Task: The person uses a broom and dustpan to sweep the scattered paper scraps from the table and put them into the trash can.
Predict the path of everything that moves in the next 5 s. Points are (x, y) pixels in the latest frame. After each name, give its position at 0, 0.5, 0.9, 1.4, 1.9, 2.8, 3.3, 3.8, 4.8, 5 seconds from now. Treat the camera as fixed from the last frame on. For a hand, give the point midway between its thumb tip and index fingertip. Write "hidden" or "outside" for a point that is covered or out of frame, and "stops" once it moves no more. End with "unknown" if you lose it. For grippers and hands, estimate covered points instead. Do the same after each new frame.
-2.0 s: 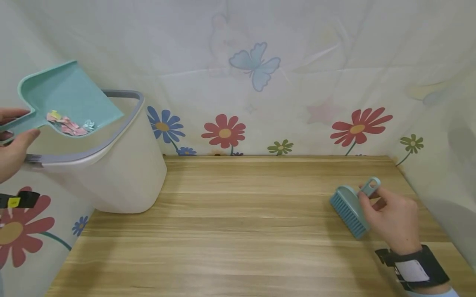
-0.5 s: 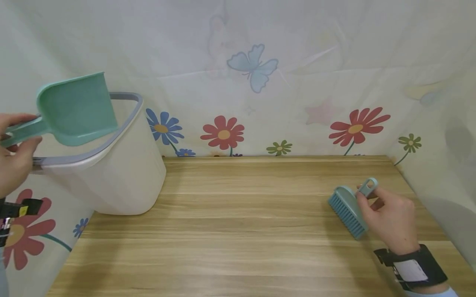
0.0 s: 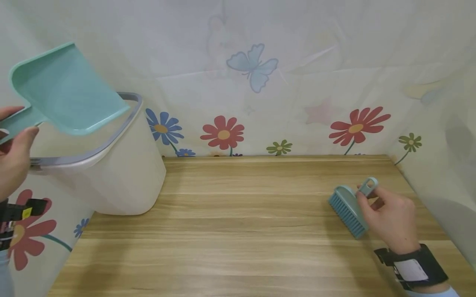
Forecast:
teal plastic dustpan: (63, 92) (112, 103) (164, 132) (214, 175) (231, 194) (236, 205) stops
small teal hand brush: (351, 207) (351, 207) (349, 207) (349, 207) (347, 207) (367, 183) (378, 175) (344, 177) (269, 202) (276, 198)
pink paper scrap: hidden hidden hidden hidden hidden hidden (362, 185) (340, 189) (262, 211) (264, 207)
left hand: (35, 115) (81, 129) (136, 155) (191, 186) (213, 199) (218, 205) stops
right hand: (359, 191) (358, 191) (357, 191) (356, 191) (355, 191) (378, 174) (387, 172) (347, 175) (276, 188) (284, 183)

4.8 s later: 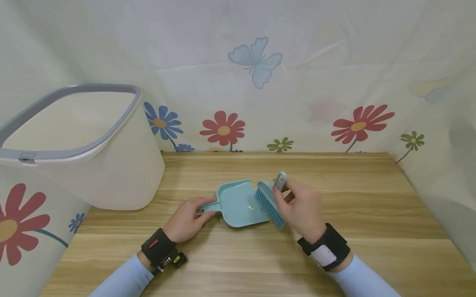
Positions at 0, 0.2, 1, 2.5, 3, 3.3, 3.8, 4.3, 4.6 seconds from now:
teal plastic dustpan: (238, 204) (239, 204) (239, 205) (240, 205) (232, 186) (205, 151) (122, 92) (79, 94) (57, 95)
small teal hand brush: (271, 201) (278, 197) (268, 203) (308, 204) (310, 204) stops
pink paper scrap: (263, 210) (265, 206) (246, 207) (226, 211) (217, 194) (189, 167) (112, 116) (86, 126) (74, 130)
yellow paper scrap: (251, 208) (247, 211) (247, 211) (246, 212) (240, 194) (218, 159) (143, 123) (103, 129) (83, 131)
left hand: (220, 204) (221, 204) (221, 205) (222, 205) (211, 192) (177, 169) (87, 117) unknown
right hand: (278, 186) (286, 181) (281, 184) (320, 186) (321, 187) (322, 186) stops

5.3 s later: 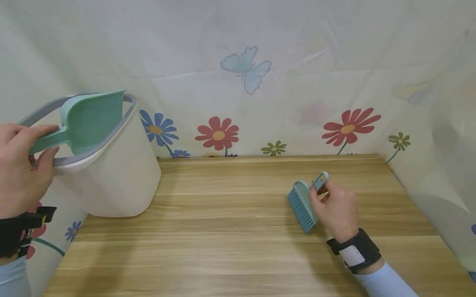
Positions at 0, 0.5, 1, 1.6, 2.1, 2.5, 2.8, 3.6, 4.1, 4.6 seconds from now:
teal plastic dustpan: (89, 120) (73, 100) (76, 88) (167, 129) (218, 177) (227, 191) (229, 196) (239, 202) (242, 207) (247, 208)
small teal hand brush: (305, 203) (305, 204) (305, 204) (304, 203) (303, 203) (303, 203) (303, 203) (298, 201) (262, 193) (246, 207)
left hand: (57, 136) (46, 121) (52, 120) (145, 153) (200, 187) (211, 197) (214, 199) (226, 216) (238, 229) (251, 235)
right hand: (315, 187) (315, 188) (315, 188) (315, 187) (313, 187) (313, 187) (312, 186) (304, 186) (266, 201) (243, 223)

